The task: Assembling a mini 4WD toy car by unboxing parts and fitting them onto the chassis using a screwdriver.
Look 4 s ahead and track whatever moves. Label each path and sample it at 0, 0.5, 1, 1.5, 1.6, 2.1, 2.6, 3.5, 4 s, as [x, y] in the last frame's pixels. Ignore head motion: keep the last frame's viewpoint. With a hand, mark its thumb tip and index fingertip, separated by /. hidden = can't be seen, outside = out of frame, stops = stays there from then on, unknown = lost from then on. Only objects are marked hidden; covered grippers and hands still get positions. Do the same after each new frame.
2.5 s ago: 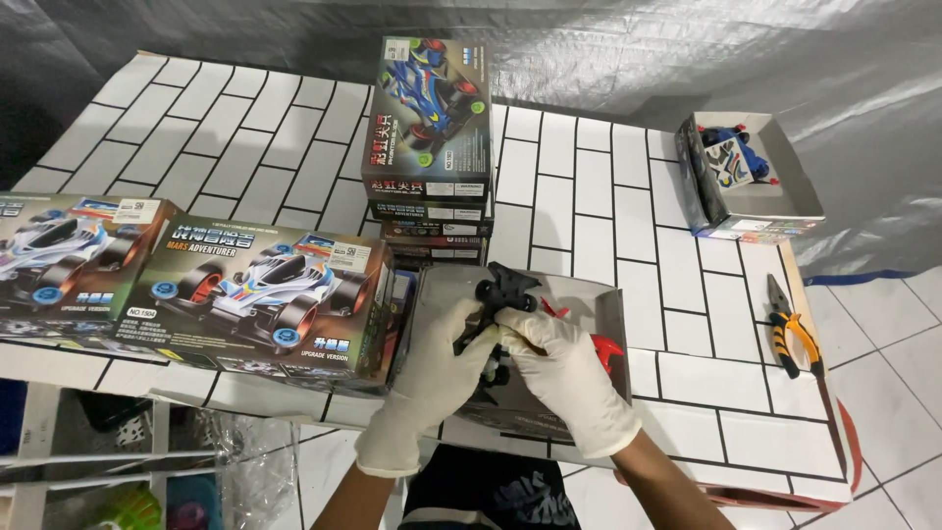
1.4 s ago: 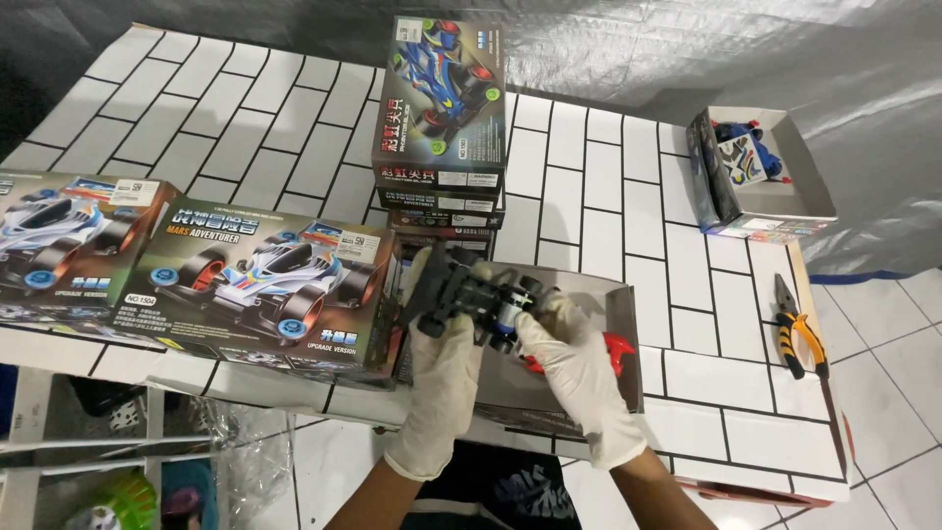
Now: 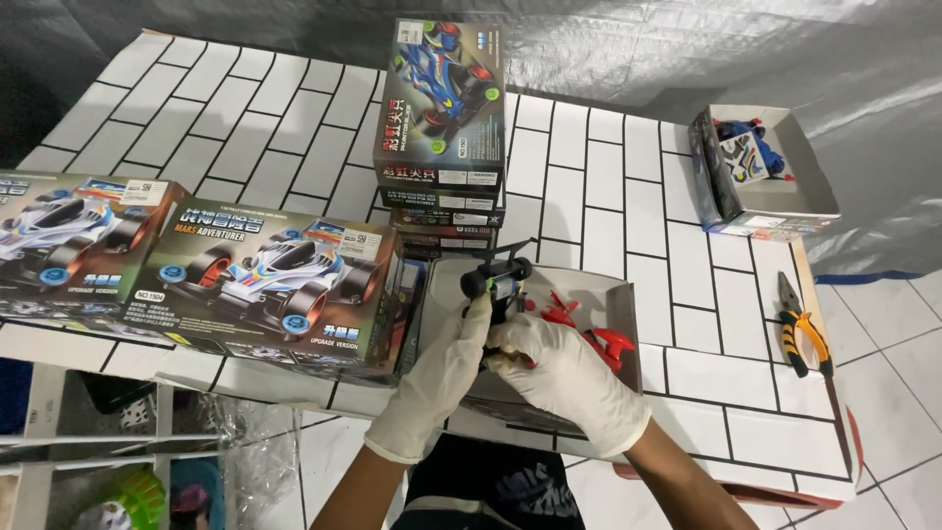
black toy car chassis: [499, 302] [498, 299] [461, 293] [465, 290] [456, 304] [479, 314] [475, 320] [471, 303] [471, 303]
small silver motor: [503, 289] [502, 286] [459, 264] [467, 281] [452, 278] [494, 285] [486, 291] [479, 296] [479, 296]
left hand: [498, 345]/[492, 292] [481, 339]/[485, 297] [449, 289]/[434, 271] [461, 331]/[452, 295] [452, 325]/[443, 291] [477, 331]/[475, 315] [453, 356]/[450, 362] [544, 355]/[556, 341] [528, 349]/[545, 342]
right hand: [492, 357]/[491, 345] [495, 358]/[490, 348] [529, 327]/[527, 294] [501, 332]/[500, 328] [522, 322]/[521, 317] [535, 347]/[532, 334] [493, 384]/[484, 362] [534, 362]/[538, 327] [532, 366]/[531, 340]

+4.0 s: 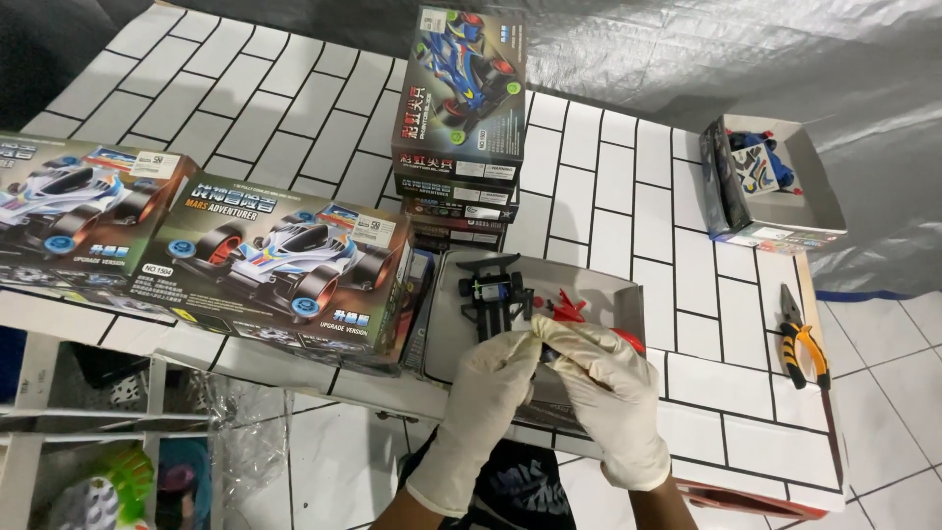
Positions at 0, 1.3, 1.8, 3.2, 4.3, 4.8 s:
black toy car chassis: [492, 299] [492, 299] [492, 299] [493, 309] [557, 345] [580, 384]
left hand: [540, 343]/[556, 337] [514, 340]/[540, 320] [477, 347]/[482, 341] [470, 325]/[456, 292] [535, 323]/[534, 301] [512, 361]/[511, 346]
right hand: [545, 360]/[547, 334] [531, 371]/[520, 364] [608, 397]/[597, 393] [545, 320]/[527, 290] [573, 309]/[559, 307] [536, 343]/[547, 359]

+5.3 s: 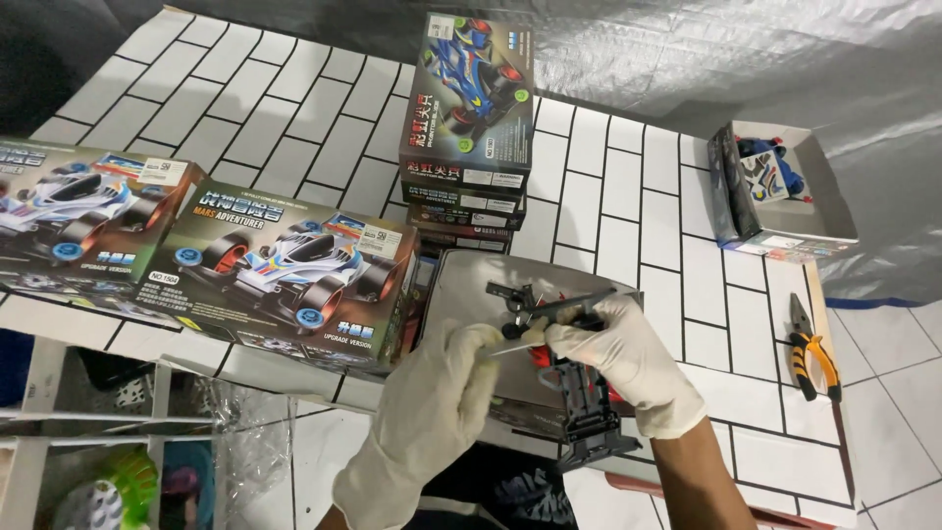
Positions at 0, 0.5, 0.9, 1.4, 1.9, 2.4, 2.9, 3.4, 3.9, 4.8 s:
black toy car chassis: [584, 386] [617, 332] [508, 289] [507, 323] stops
thin metal axle: [509, 350] [486, 366] hidden hidden hidden hidden hidden hidden hidden hidden
left hand: [491, 367]/[487, 355] [443, 399]/[449, 410] [486, 355]/[465, 345] [464, 352]/[474, 345] [546, 329]/[555, 326] [512, 328]/[521, 353] [501, 334]/[507, 352] [465, 337]/[486, 306] [529, 335]/[538, 332] [467, 337]/[472, 302]
right hand: [540, 337]/[528, 333] [575, 306]/[571, 309] [480, 325]/[493, 299] [548, 274]/[523, 281] [544, 343]/[544, 310] [504, 344]/[502, 316] [505, 338]/[502, 302] [514, 356]/[497, 333] [535, 352]/[522, 315] [524, 343]/[514, 310]

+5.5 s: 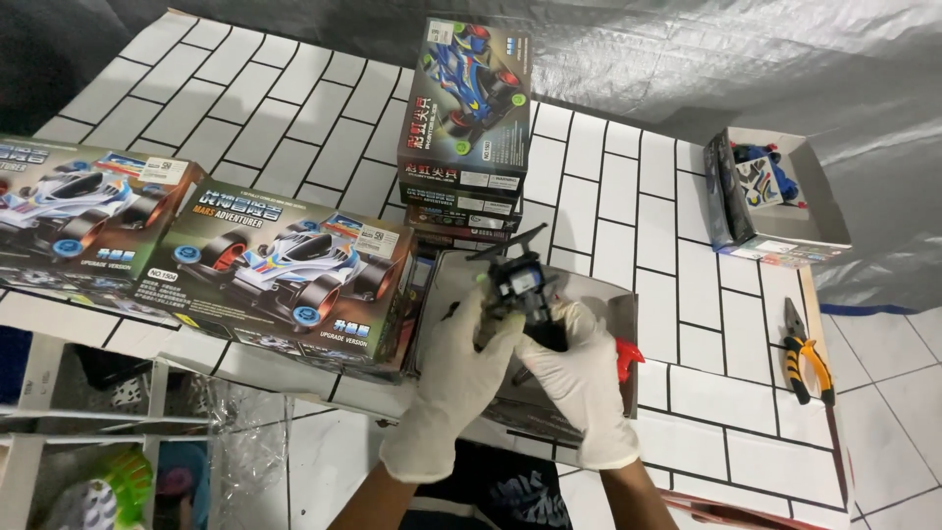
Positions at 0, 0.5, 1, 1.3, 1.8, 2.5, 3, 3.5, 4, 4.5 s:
black toy car chassis: [523, 294] [516, 331] [510, 344] [513, 341] [506, 336] [504, 334] [507, 319] [508, 308] [510, 301] [518, 296]
left hand: [522, 321]/[503, 293] [526, 332]/[507, 359] [508, 336]/[521, 351] [511, 345]/[514, 350] [503, 336]/[500, 340] [506, 330]/[507, 337] [520, 321]/[559, 282] [498, 325]/[526, 283] [487, 315]/[506, 272] [481, 314]/[478, 289]
right hand: [519, 327]/[529, 327] [532, 334]/[520, 315] [551, 328]/[553, 307] [551, 327]/[543, 318] [526, 338]/[518, 333] [554, 346]/[540, 345] [675, 308]/[669, 319] [656, 321]/[647, 326] [640, 323]/[636, 307] [642, 327]/[634, 310]

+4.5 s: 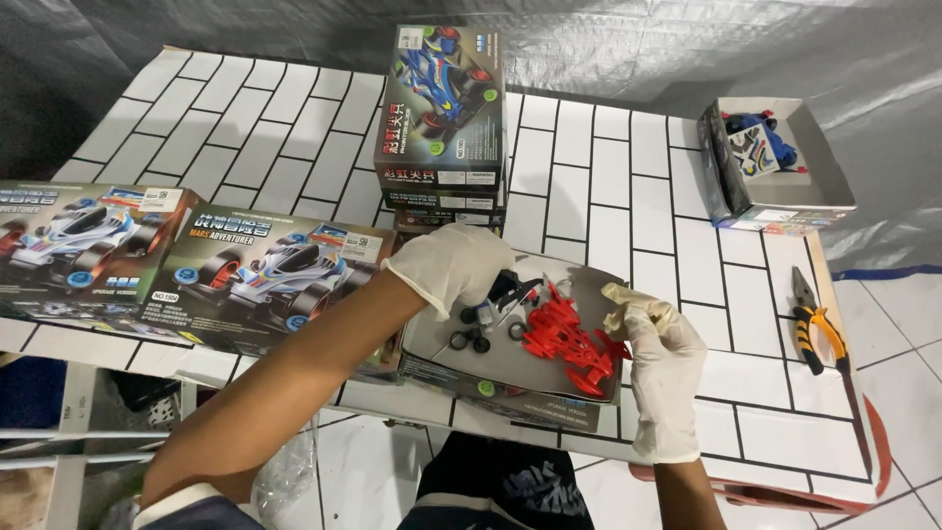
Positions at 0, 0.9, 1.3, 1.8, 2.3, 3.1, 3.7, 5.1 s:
black toy car chassis: [503, 290] [519, 280] [518, 285] [540, 294] [515, 284] [503, 291] stops
yellow-handled pliers: [812, 318] [812, 318] [812, 318] [812, 318] [809, 315] [785, 308] [570, 410] [552, 422]
small silver motor: hidden hidden hidden hidden hidden [496, 312] [504, 341] [487, 378]
left hand: [471, 311]/[468, 287] [493, 279]/[518, 260] [507, 269]/[517, 266] [516, 292]/[531, 269] [468, 309]/[470, 315] [489, 320]/[505, 308] [513, 360]/[509, 323] [501, 391]/[500, 356]
right hand: [621, 309]/[612, 293] [614, 309]/[608, 303] [621, 312]/[614, 307] [669, 304]/[660, 296] [773, 343]/[793, 335] [767, 321]/[754, 327] [572, 410]/[569, 390] [562, 423]/[557, 406]

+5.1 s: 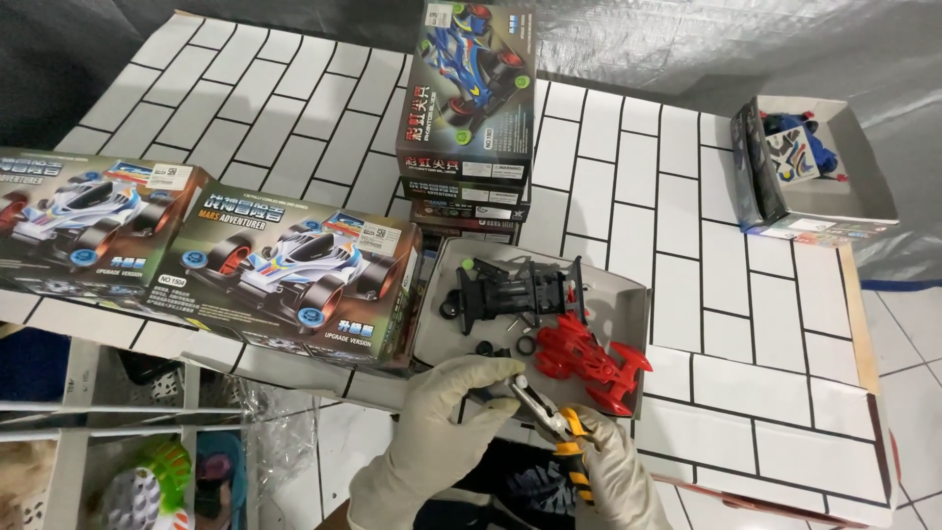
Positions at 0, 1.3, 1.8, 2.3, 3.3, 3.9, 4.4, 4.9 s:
yellow-handled pliers: [562, 428] [572, 438] [570, 444] [574, 443] [698, 364] hidden hidden [682, 467]
small silver motor: [503, 389] [508, 405] [515, 395] [525, 397] hidden [525, 387] [525, 387] hidden
left hand: [518, 403]/[519, 367] [515, 405]/[515, 395] [521, 400]/[512, 385] [544, 393]/[554, 382] [541, 410]/[536, 379] [532, 397]/[540, 395] [531, 399]/[540, 403] [540, 399]/[538, 389]
right hand: [573, 431]/[568, 411] [585, 439]/[573, 413] [589, 455]/[580, 433] [579, 446]/[576, 432] [690, 377]/[693, 380] [632, 328]/[629, 310] [629, 336]/[623, 315] [635, 336]/[631, 356]

